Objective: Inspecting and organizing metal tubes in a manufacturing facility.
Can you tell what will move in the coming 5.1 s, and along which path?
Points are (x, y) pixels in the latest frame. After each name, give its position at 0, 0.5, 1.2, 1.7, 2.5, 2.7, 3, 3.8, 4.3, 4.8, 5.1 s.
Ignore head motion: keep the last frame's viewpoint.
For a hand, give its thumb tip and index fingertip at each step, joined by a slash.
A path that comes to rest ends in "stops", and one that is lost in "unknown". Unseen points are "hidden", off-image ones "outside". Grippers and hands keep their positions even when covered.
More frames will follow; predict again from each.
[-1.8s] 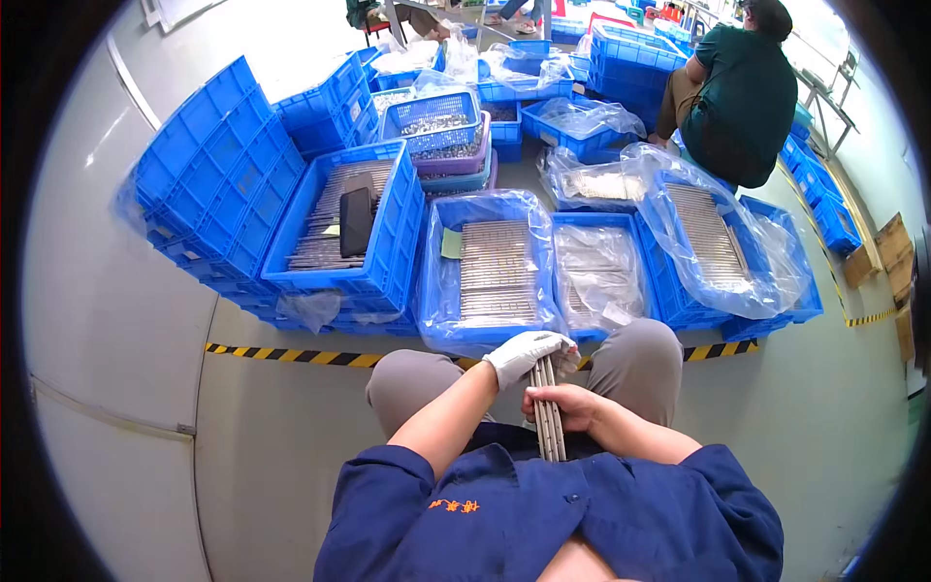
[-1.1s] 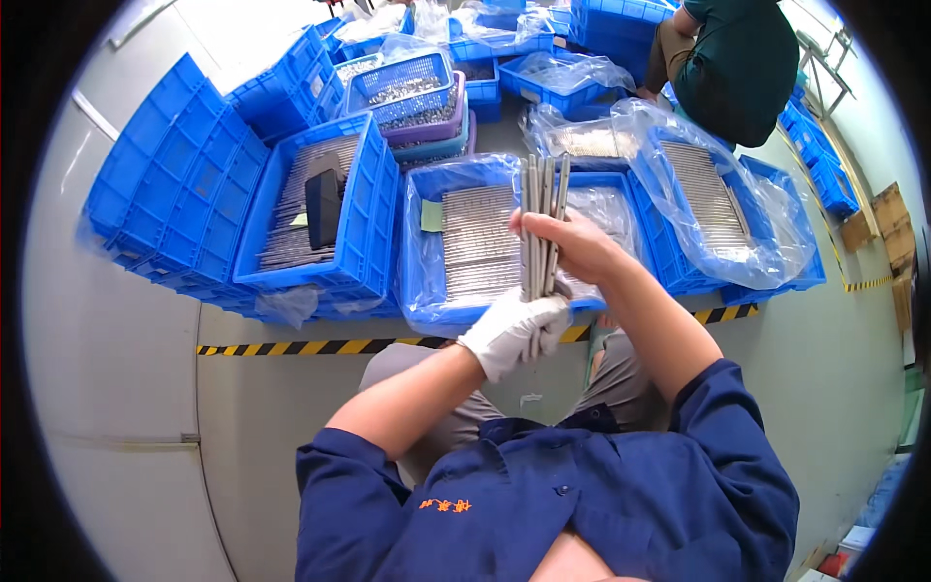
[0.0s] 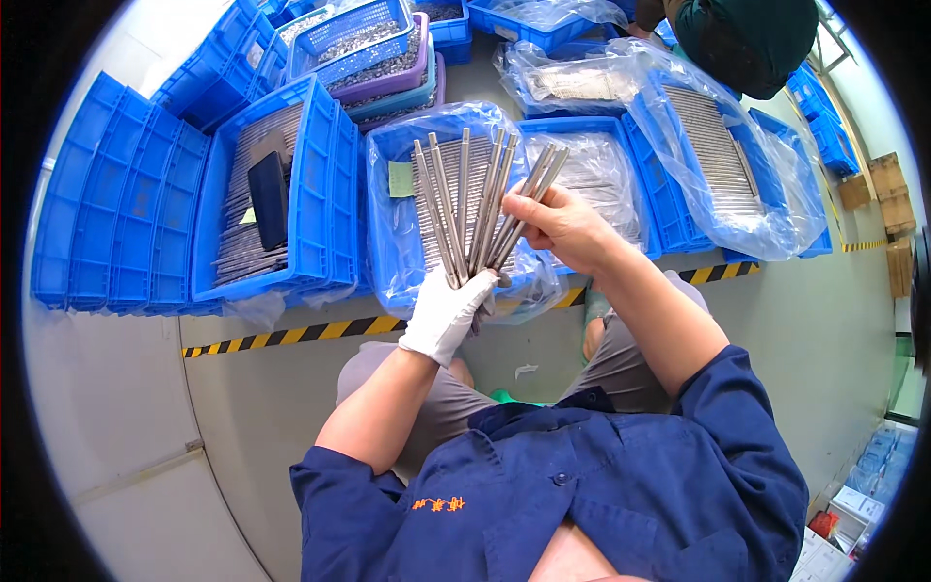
bundle of metal tubes: (477, 230) (454, 220) (491, 250) (476, 259) (553, 378) (556, 378) (554, 302) (487, 218) (453, 210) (463, 219) (467, 227)
left hand: (492, 270)/(499, 280) (481, 269)/(480, 253) (494, 253)/(506, 270) (500, 263)/(515, 264) (565, 408)/(579, 403) (561, 406)/(579, 404) (483, 331)/(540, 324) (489, 281)/(489, 276) (469, 264)/(478, 267) (480, 275)/(489, 282) (488, 278)/(494, 281)
right hand: (507, 197)/(506, 210) (607, 125)/(598, 149) (479, 299)/(497, 284) (499, 351)/(489, 305) (544, 364)/(531, 370) (543, 355)/(538, 370) (536, 292)/(534, 294) (546, 216)/(527, 193) (542, 206)/(527, 189) (572, 161)/(559, 135) (569, 161)/(561, 138)

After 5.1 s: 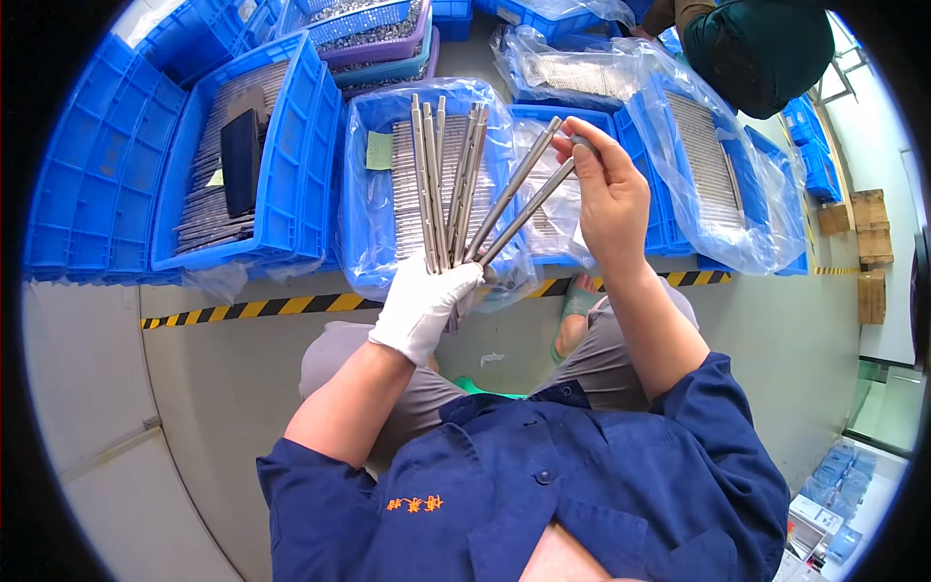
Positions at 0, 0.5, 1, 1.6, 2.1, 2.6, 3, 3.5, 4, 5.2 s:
bundle of metal tubes: (458, 207) (451, 203) (466, 211) (457, 205) (469, 220) (490, 257) (498, 253) (501, 261) (525, 286) (525, 292)
round metal ring gauge: (583, 147) (567, 167) (603, 169) (586, 174) (612, 151) (566, 195) (588, 175) (573, 188) (584, 183) (581, 196)
left hand: (476, 263)/(481, 267) (454, 264)/(461, 270) (458, 280)/(461, 276) (455, 261)/(457, 253) (449, 261)/(453, 249) (472, 292)/(473, 276) (478, 296)/(479, 282) (484, 294)/(490, 287) (501, 323)/(509, 329) (505, 324)/(500, 332)
right hand: (578, 150)/(572, 126) (576, 182)/(557, 141) (604, 189)/(589, 150) (583, 192)/(572, 162) (611, 169)/(594, 145) (574, 207)/(558, 176) (596, 189)/(571, 159) (574, 209)/(559, 177) (592, 185)/(560, 167) (584, 221)/(566, 188)

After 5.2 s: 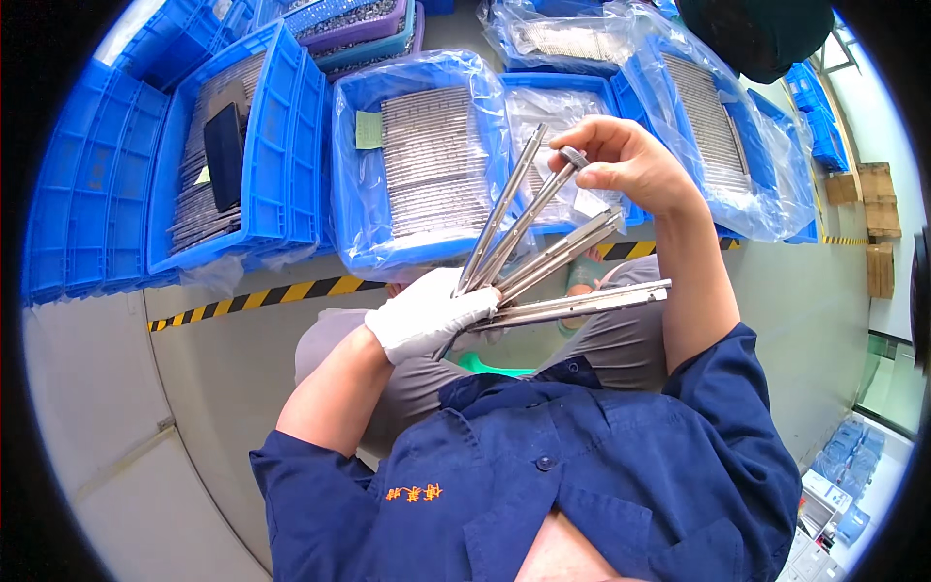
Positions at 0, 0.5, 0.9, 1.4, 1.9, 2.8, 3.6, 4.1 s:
bundle of metal tubes: (521, 262) (536, 265) (539, 270) (534, 268) (459, 235) (535, 163) (443, 173) (429, 172)
round metal ring gauge: (573, 157) (585, 147) (586, 159) (594, 136) hidden hidden hidden hidden
left hand: (500, 297)/(497, 305) (511, 309)/(500, 313) (510, 310)/(497, 320) (517, 314)/(504, 314) (490, 253)/(497, 258) (461, 192)/(501, 204) (453, 226)/(456, 241) (446, 233)/(449, 237)
right hand: (578, 183)/(557, 150) (591, 162)/(561, 131) (592, 189)/(568, 146) (600, 153)/(576, 125) (500, 215)/(472, 177) (495, 159)/(491, 160) (524, 212)/(484, 205) (548, 174)/(521, 159)

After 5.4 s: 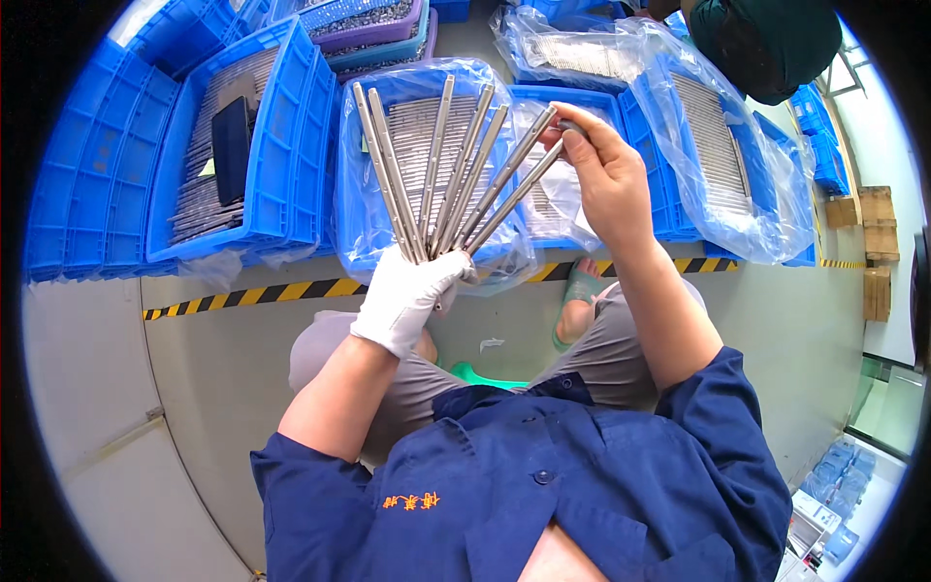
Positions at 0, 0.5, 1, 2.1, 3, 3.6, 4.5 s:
bundle of metal tubes: (448, 192) (433, 188) (448, 196) (461, 201) (488, 221) (493, 230) (510, 253)
round metal ring gauge: (572, 129) (593, 163) (598, 181) (590, 179) (594, 170) (610, 160) (600, 157)
left hand: (465, 250)/(467, 262) (432, 260)/(431, 259) (444, 272)/(444, 273) (449, 272)/(446, 270) (467, 277)/(467, 273) (475, 287)/(474, 285) (486, 305)/(482, 306)
right hand: (568, 132)/(555, 108) (595, 185)/(575, 137) (596, 204)/(580, 161) (591, 203)/(577, 158) (597, 189)/(566, 154) (617, 173)/(597, 137) (608, 170)/(581, 143)

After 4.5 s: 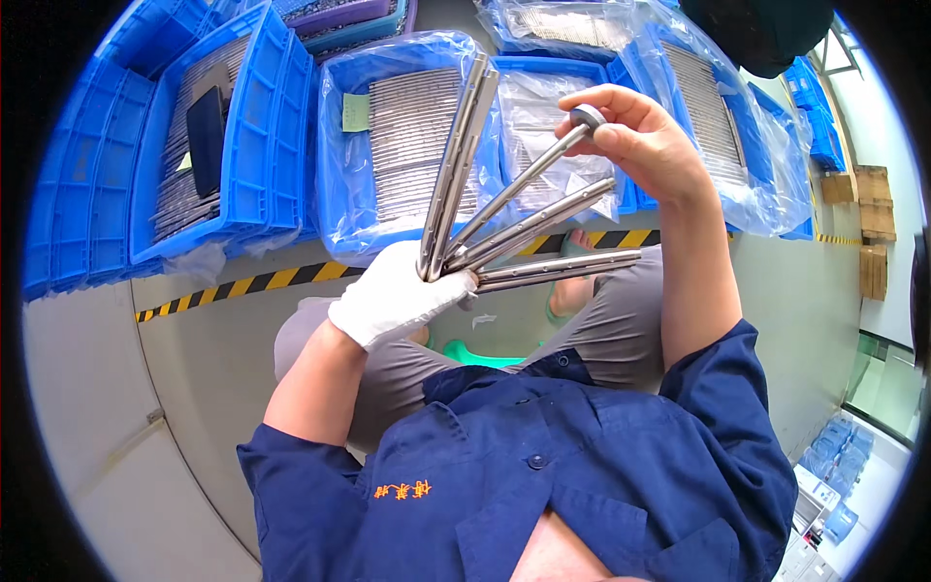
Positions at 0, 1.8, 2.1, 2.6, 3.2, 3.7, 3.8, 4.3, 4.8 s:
bundle of metal tubes: (495, 226) (549, 308) (551, 303) (542, 311) (416, 161) (419, 178) (427, 177) (430, 186) (428, 192)
round metal ring gauge: (586, 119) (590, 129) (603, 146) (595, 158) (677, 74) (676, 103) (677, 104) (657, 114) (645, 117)
left hand: (471, 282)/(467, 282) (512, 360)/(527, 317) (522, 353)/(534, 317) (517, 360)/(525, 319) (376, 207)/(389, 157) (390, 193)/(400, 178) (406, 191)/(412, 172) (430, 199)/(430, 162) (426, 200)/(428, 194)
right hand: (595, 133)/(565, 106) (608, 137)/(567, 117) (614, 170)/(578, 127) (604, 188)/(571, 143) (694, 73)/(657, 55) (691, 100)/(658, 84) (692, 102)/(660, 87) (672, 107)/(642, 97) (660, 113)/(631, 100)

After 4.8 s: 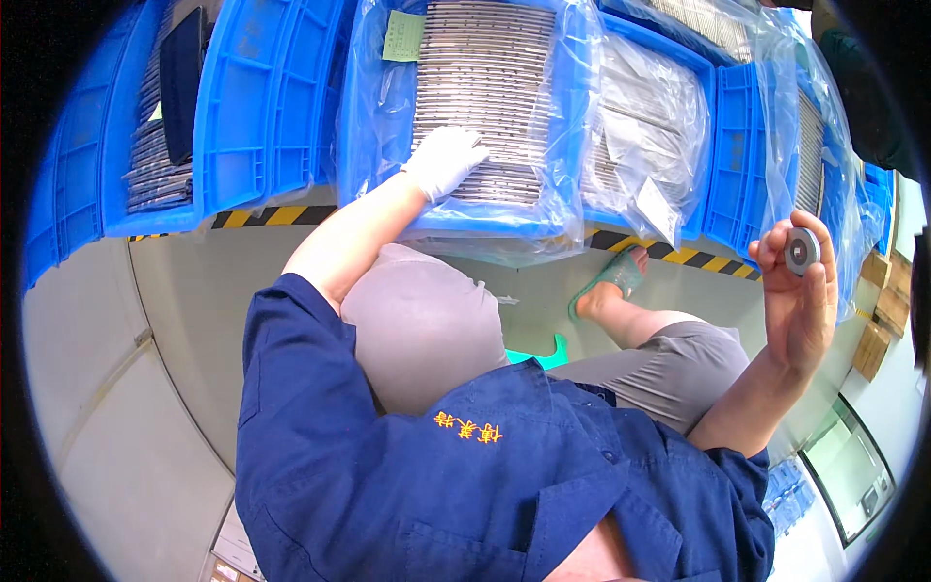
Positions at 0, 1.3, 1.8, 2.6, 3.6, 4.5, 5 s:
round metal ring gauge: (800, 250) (763, 396) (811, 393) (815, 381) stops
bundle of metal tubes: hidden hidden hidden hidden (779, 231) (787, 225) (799, 226)
left hand: (476, 162)/(480, 154) (549, 75)/(544, 44) (789, 212)/(801, 195) (795, 250)/(793, 242) (800, 264)/(801, 240) (783, 249)/(779, 217) (793, 247)/(787, 223)
right hand: (821, 273)/(792, 207) (749, 439)/(764, 381) (805, 420)/(813, 386) (815, 398)/(820, 366) stops

